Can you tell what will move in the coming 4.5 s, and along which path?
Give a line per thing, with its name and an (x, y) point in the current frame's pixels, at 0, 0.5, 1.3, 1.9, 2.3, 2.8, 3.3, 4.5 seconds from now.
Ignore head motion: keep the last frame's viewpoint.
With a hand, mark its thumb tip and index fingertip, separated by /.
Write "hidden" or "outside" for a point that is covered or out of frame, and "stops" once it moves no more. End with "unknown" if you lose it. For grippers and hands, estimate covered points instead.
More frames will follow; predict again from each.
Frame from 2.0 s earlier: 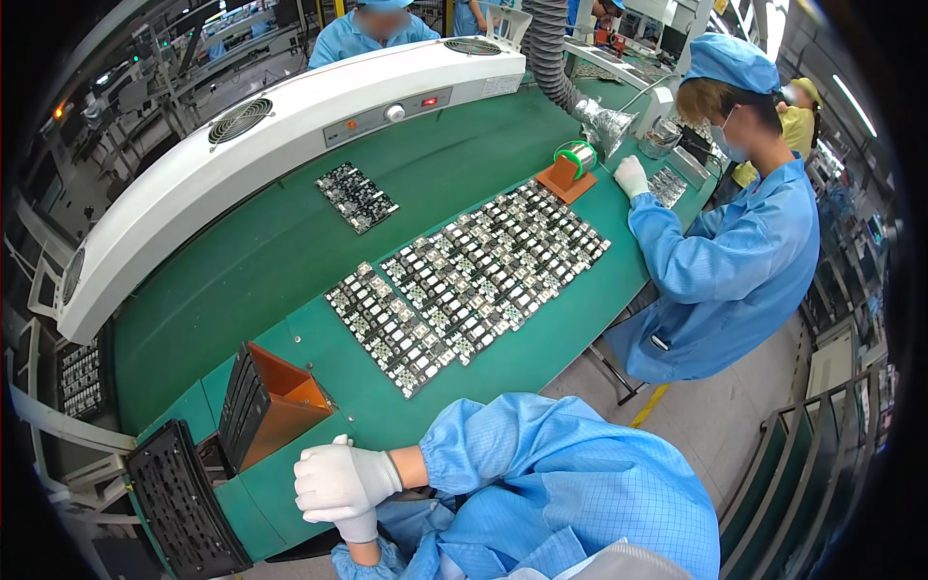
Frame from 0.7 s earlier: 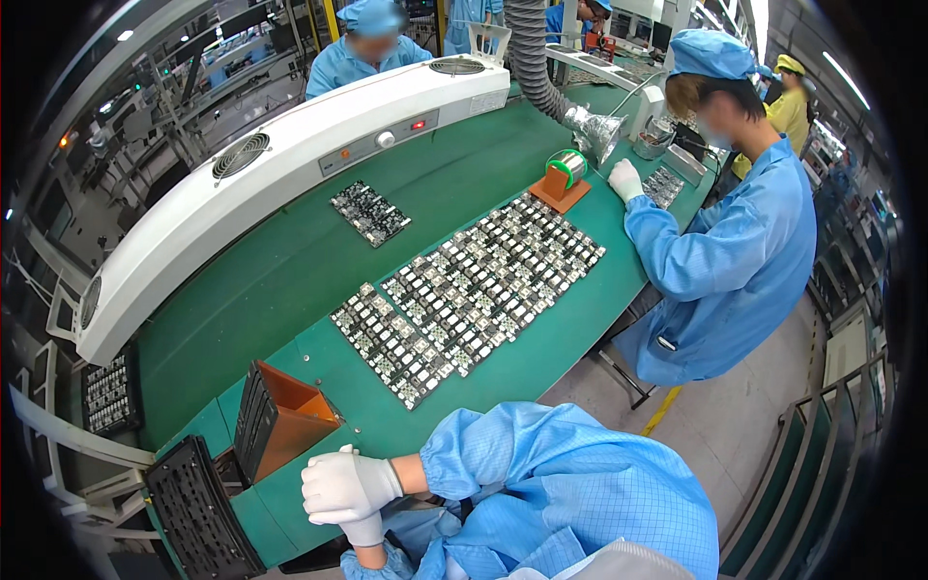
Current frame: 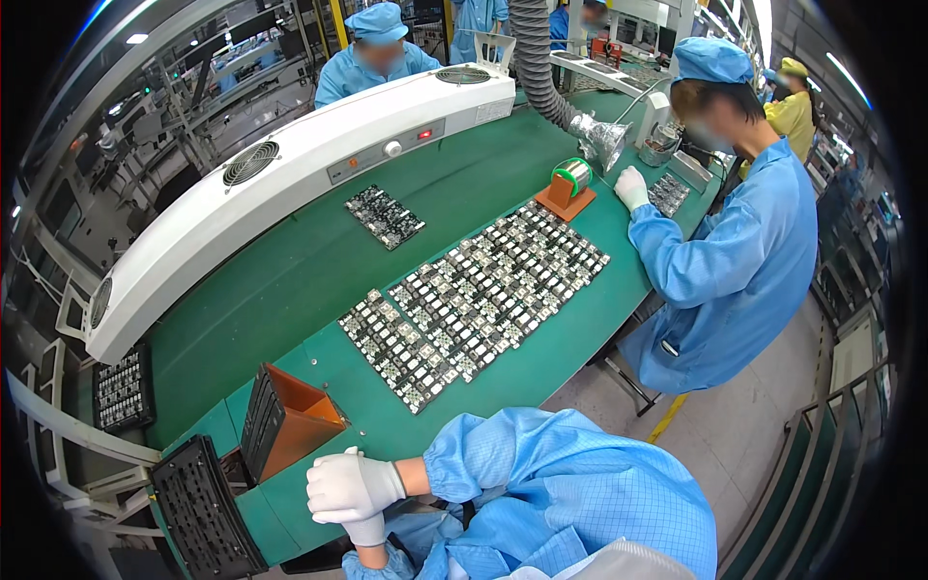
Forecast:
right hand: (320, 517)/(330, 503) (317, 508)/(328, 495) (319, 510)/(327, 498) (327, 509)/(327, 486) (337, 511)/(327, 482) (328, 510)/(328, 487) (323, 509)/(328, 496) (337, 513)/(329, 481)

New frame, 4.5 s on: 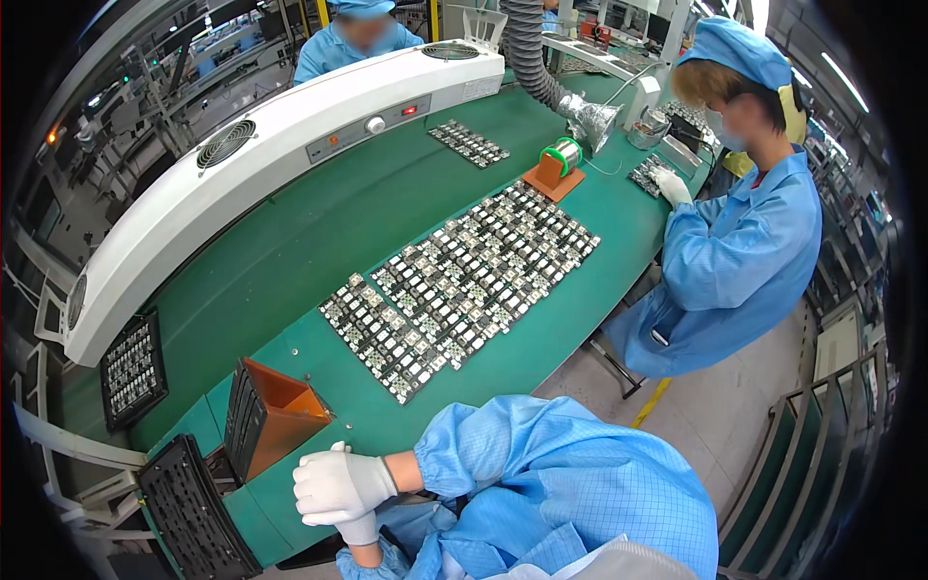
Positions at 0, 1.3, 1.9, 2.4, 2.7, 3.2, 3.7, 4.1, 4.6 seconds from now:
black carrier tray: (133, 370) (133, 370) (133, 370) (133, 370) (133, 370) (154, 331) (146, 345) (147, 399) (163, 551)
circuit board panel half: (144, 367) (144, 367) (144, 367) (144, 367) (144, 367) (160, 327) (154, 341) (151, 388) (157, 543)
circuit board panel half: (122, 374) (122, 374) (122, 374) (122, 374) (122, 374) (139, 357) (135, 361) (148, 411) (159, 534)
right hand: (327, 511)/(316, 477) (305, 498)/(311, 470) (324, 503)/(328, 493) (323, 514)/(301, 502) (336, 524)/(345, 514) (329, 531)/(335, 519) (321, 522)/(328, 512) (334, 512)/(335, 505) (322, 503)/(322, 500)

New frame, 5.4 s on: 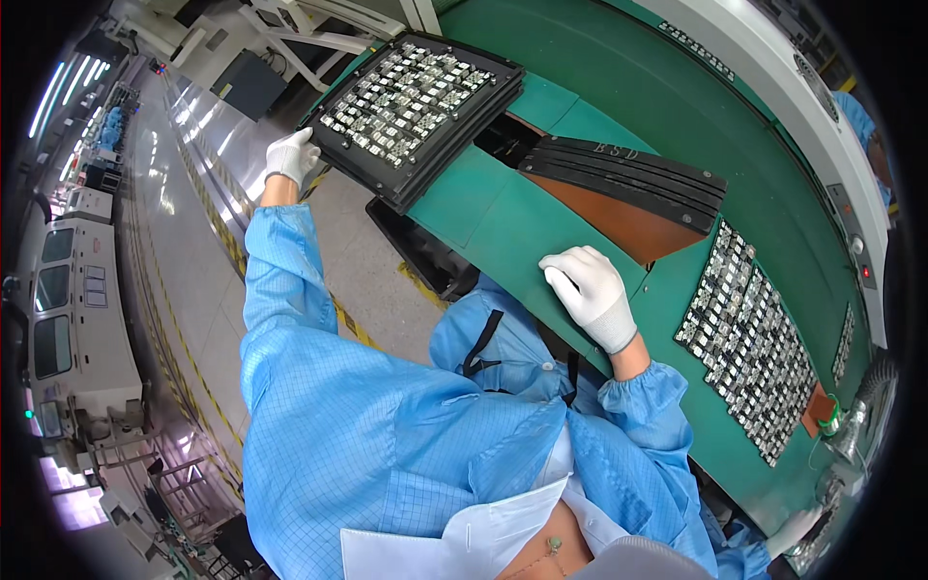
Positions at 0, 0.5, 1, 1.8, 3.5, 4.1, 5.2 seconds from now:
left hand: (309, 127)/(305, 135) (299, 129)/(300, 133) (419, 194)/(407, 151) (465, 125)/(458, 105) (326, 120)/(320, 114) (330, 97)/(332, 83) (400, 42)/(385, 40)

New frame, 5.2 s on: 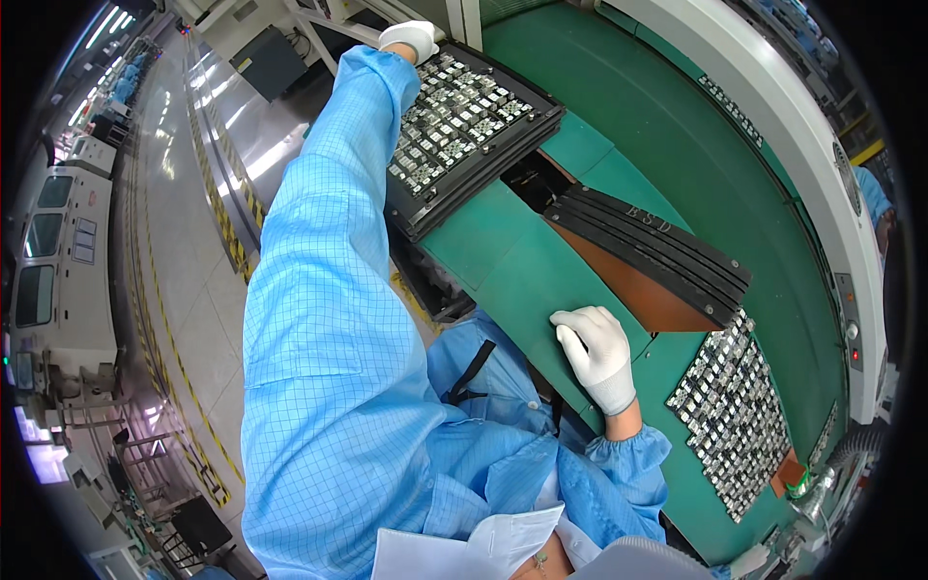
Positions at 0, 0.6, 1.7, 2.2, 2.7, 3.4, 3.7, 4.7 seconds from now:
circuit board panel half: (471, 138) (471, 138) (471, 138) (470, 143) (464, 141) (487, 257) (592, 185) (684, 259)
circuit board panel half: (439, 101) (439, 101) (439, 101) (439, 100) (412, 118) (422, 207) (576, 81) (685, 162)
left hand: (436, 48)/(420, 43) (480, 66)/(478, 49) (415, 118)/(412, 110) (421, 122)/(413, 112) (421, 114)/(414, 107) (429, 150)/(436, 126) (339, 68)/outside (629, 133)/(610, 100)
right hand: (565, 331)/(562, 323) (564, 331)/(562, 323) (564, 332)/(562, 322) (562, 331)/(561, 322) (568, 330)/(566, 319) (551, 212)/(539, 184) (641, 205)/(635, 206) (592, 354)/(580, 340)

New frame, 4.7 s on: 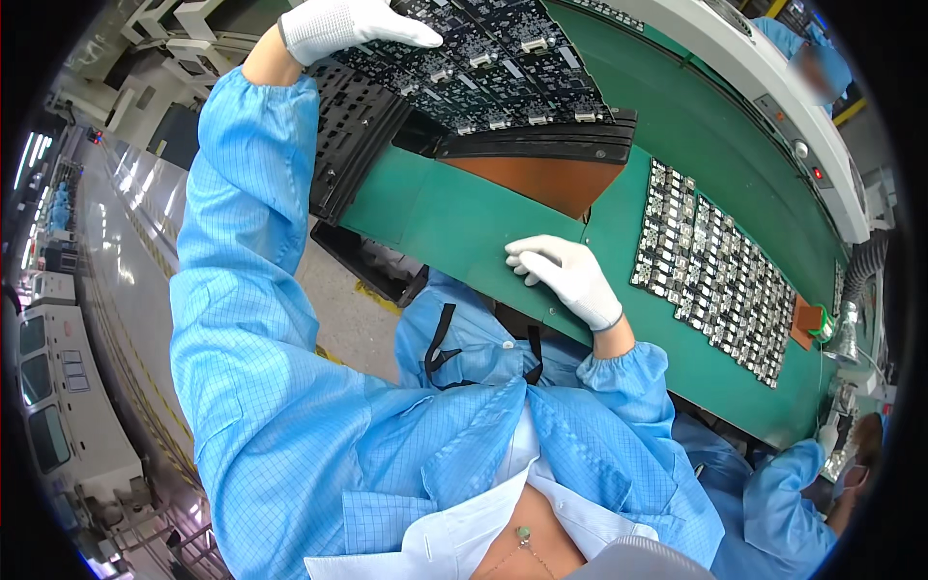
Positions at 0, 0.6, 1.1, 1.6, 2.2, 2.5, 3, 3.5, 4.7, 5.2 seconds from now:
circuit board panel half: (486, 90) (505, 92) (487, 124) (402, 155) (199, 155) (263, 122) (370, 63) (495, 27) (563, 134) (550, 186)
circuit board panel half: (450, 26) (470, 29) (383, 179) (289, 195) (255, 206) (337, 169) (492, 62) (515, 85) (405, 99) (451, 202)
left hand: (444, 45)/(426, 31) (445, 56)/(446, 34) (361, 212)/(367, 175) (305, 215)/(305, 199) (217, 234)/(204, 206) (274, 203)/(267, 169) (441, 184)/(452, 172) (462, 213)/(470, 197) (453, 205)/(444, 160) (443, 177)/(445, 155)
right hand: (525, 258)/(512, 253) (530, 254)/(514, 252) (567, 237)/(555, 224) (477, 100)/(484, 92) (438, 102)/(446, 83) (419, 107)/(407, 80) outside outside (675, 204)/(685, 170) (613, 268)/(619, 260)

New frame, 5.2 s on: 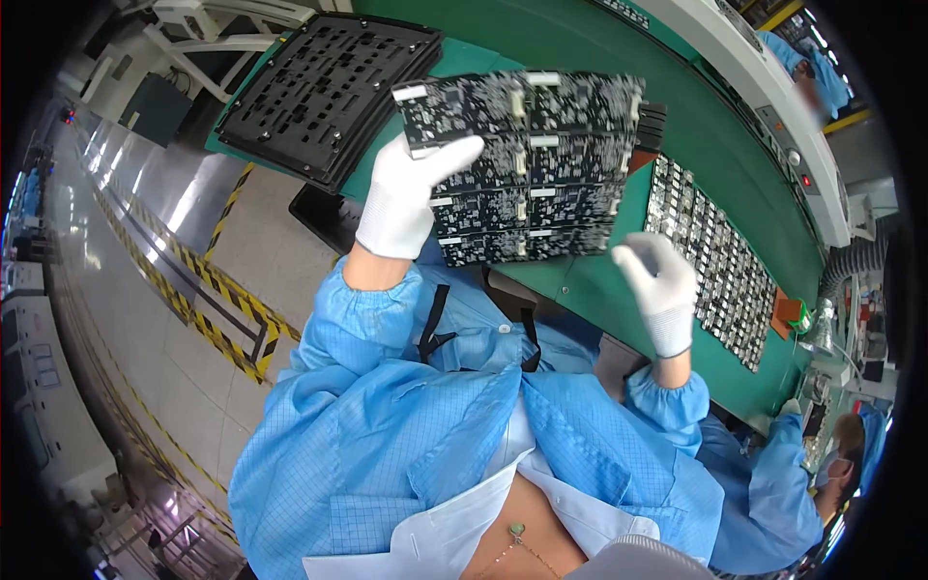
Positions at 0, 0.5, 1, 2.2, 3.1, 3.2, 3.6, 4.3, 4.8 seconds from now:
circuit board panel half: (577, 167) (604, 223) (609, 226) (707, 126) stops
circuit board panel half: (476, 174) (505, 202) (522, 203) (490, 228) (722, 194) (737, 197) (661, 103) (635, 66) (635, 66)
left hand: (474, 146)/(473, 125) (536, 228)/(541, 170) (544, 217)/(543, 184) (458, 175)/(464, 147) (566, 88)/(586, 64) (530, 67)/(535, 48) (483, 93)/(483, 88) (504, 92)/(500, 93) (503, 95)/(500, 93)
right hand: (625, 252)/(630, 244) (639, 226)/(648, 201) (641, 229)/(657, 215) (722, 152)/(717, 142) (740, 305)/(743, 278) (763, 287)/(756, 260) (696, 141)/(684, 142) (669, 157)/(659, 133) (617, 181)/(604, 173)

